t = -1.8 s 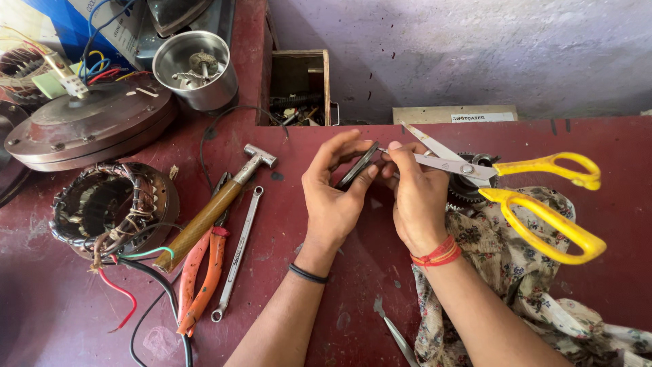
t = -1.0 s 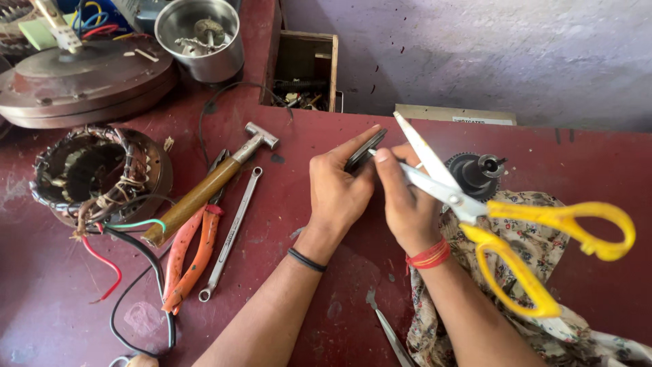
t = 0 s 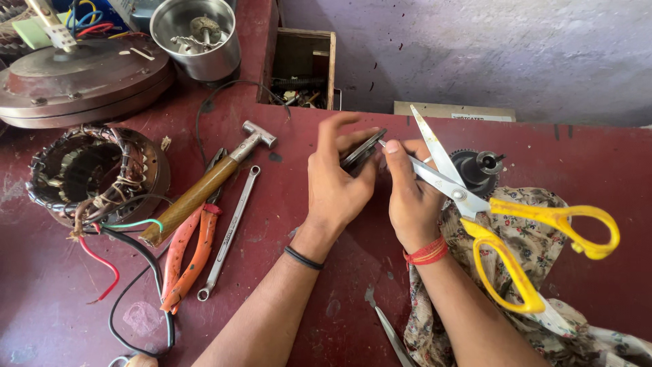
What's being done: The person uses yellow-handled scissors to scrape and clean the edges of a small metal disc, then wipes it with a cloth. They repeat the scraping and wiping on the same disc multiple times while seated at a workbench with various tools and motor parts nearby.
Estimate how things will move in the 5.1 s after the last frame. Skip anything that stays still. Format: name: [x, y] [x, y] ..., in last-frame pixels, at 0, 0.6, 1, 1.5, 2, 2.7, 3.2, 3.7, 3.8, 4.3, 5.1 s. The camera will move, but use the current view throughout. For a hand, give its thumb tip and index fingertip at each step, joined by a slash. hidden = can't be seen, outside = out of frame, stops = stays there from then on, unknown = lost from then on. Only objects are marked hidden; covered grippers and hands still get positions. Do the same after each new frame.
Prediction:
yellow-handled scissors: [472, 204] [488, 196] [490, 203] [489, 212] [480, 218] [477, 217] [474, 221] [482, 213] [466, 229] [473, 224] [489, 201]
small dark metal disc: [363, 150] [374, 151] [379, 150] [378, 154] stops
left hand: [373, 154]/[364, 123] [384, 159]/[383, 129] [384, 159]/[385, 133] [379, 165]/[389, 128] [381, 163]/[390, 131] [377, 162]/[387, 128] [377, 160]/[386, 130] [381, 162]/[386, 131] [384, 162]/[388, 131] [383, 163]/[385, 133] [385, 158]/[382, 141]
right hand: [393, 149]/[388, 156] [410, 140]/[404, 150] [407, 149]/[399, 159] [404, 154]/[397, 168] [404, 152]/[398, 164] [403, 151]/[396, 162] [398, 151]/[392, 162] [400, 158]/[393, 168] [387, 161]/[386, 172] [390, 160]/[385, 170] [411, 144]/[404, 157]

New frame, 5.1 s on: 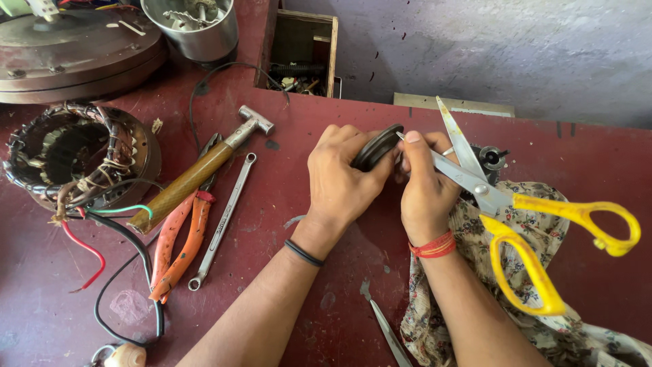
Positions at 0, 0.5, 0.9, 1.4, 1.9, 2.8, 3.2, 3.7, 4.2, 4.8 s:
yellow-handled scissors: [493, 199] [492, 209] [502, 204] [477, 224] [473, 228] [459, 228] [464, 221] [482, 205] [504, 197] [508, 186]
left hand: [388, 152]/[385, 134] [388, 159]/[393, 139] [384, 158]/[392, 131] [383, 160]/[391, 131] [386, 157]/[390, 131] [387, 159]/[386, 135] [387, 159]/[382, 130] [384, 155]/[384, 138] [393, 155]/[385, 142] [390, 158]/[383, 150]
right hand: [414, 138]/[407, 151] [417, 143]/[407, 158] [419, 143]/[412, 161] [400, 154]/[396, 164] [390, 160]/[388, 169] [378, 161]/[383, 169] [389, 153]/[390, 161] [405, 146]/[395, 160] [425, 139]/[417, 154] [419, 140]/[414, 161]

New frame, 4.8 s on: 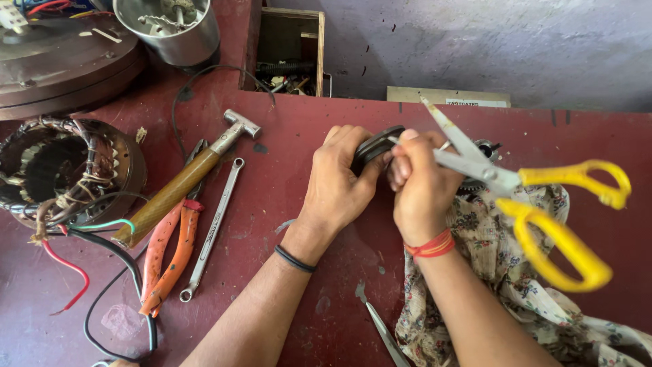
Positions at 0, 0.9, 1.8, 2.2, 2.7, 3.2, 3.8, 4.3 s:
yellow-handled scissors: [502, 180] [472, 205] [507, 189] [503, 189] [486, 201] [511, 198] outside outside
left hand: [380, 156]/[373, 147] [376, 157]/[372, 144] [385, 156]/[384, 136] [383, 154]/[381, 142] [381, 157]/[380, 141] [384, 154]/[382, 141] [378, 154]/[371, 140] [377, 152]/[369, 140]
right hand: [409, 136]/[405, 157] [397, 142]/[389, 157] [423, 128]/[419, 143] [418, 132]/[411, 150] [398, 142]/[393, 164] [426, 135]/[419, 156] [606, 176]/[606, 193] [579, 244]/[588, 238]

